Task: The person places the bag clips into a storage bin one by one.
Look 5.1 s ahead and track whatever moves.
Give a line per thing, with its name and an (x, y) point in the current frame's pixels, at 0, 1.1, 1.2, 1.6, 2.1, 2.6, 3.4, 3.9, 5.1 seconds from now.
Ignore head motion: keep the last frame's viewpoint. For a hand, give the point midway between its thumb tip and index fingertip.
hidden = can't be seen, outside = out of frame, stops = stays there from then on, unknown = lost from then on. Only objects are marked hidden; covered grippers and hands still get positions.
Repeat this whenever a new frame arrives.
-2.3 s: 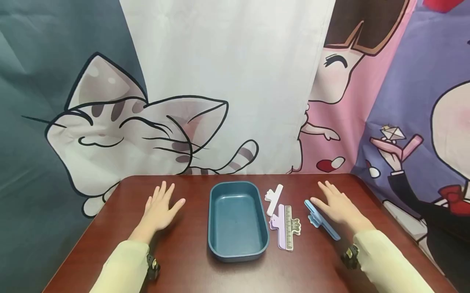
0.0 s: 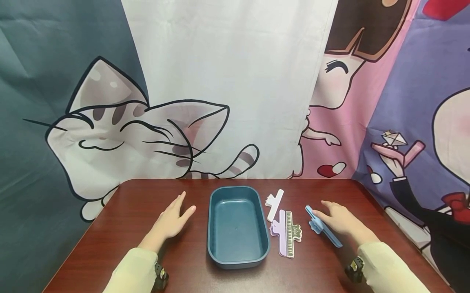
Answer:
right hand: (318, 209) (317, 217) (316, 218) (315, 222) (314, 225) (314, 228) (315, 229) (316, 228) (325, 219)

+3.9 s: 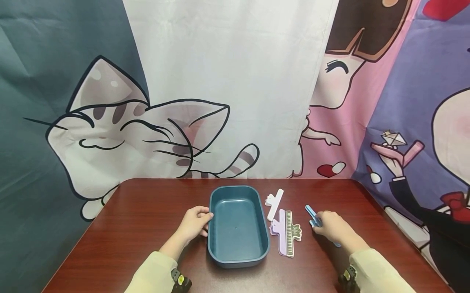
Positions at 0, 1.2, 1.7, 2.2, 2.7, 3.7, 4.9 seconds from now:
light blue bag clip: (319, 223) (325, 221) (326, 224) (324, 223) (317, 223) (308, 219) (300, 216)
right hand: (316, 228) (325, 219) (326, 216) (326, 215) (322, 215) (316, 215) (308, 213)

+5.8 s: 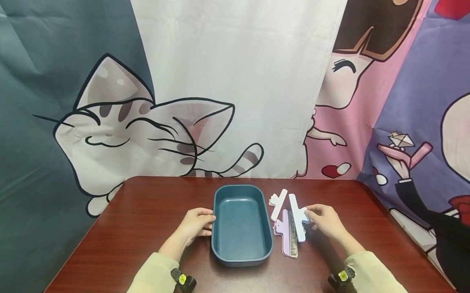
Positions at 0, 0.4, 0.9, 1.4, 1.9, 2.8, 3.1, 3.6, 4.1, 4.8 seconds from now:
light blue bag clip: (298, 217) (294, 217) (290, 216) (285, 217) (282, 218) (273, 218) (270, 218) (265, 218) (261, 219) (254, 220)
right hand: (306, 213) (301, 213) (297, 212) (292, 213) (288, 214) (280, 213) (278, 214) (274, 214) (270, 217) (263, 216)

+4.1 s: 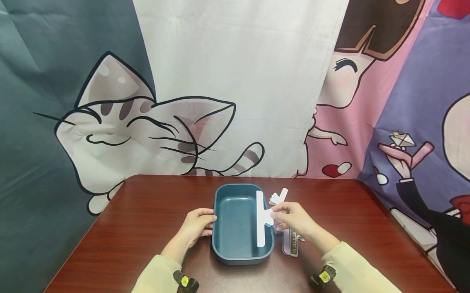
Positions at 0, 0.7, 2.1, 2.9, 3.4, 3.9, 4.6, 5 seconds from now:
light blue bag clip: (261, 218) (255, 218) (243, 223) (236, 226) (234, 228) (232, 230) stops
right hand: (270, 216) (263, 215) (251, 218) (243, 220) (240, 223) (239, 225) (236, 228) (236, 230)

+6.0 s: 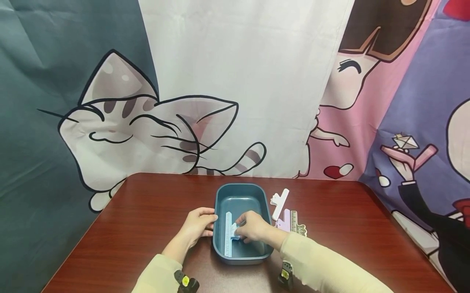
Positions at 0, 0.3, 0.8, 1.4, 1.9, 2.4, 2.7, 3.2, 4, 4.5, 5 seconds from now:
right hand: (234, 232) (233, 231) (233, 232) (234, 232) (235, 232) (238, 231) (239, 231) (242, 229) (247, 227) (249, 226) (253, 225)

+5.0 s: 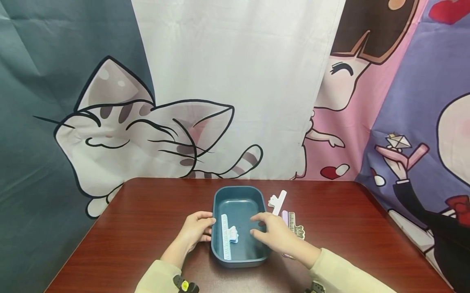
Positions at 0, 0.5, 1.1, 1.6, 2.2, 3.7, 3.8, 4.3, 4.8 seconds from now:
right hand: (251, 227) (256, 223) (264, 221) (269, 219) (277, 217) (296, 223) (297, 224) (300, 230) (299, 234)

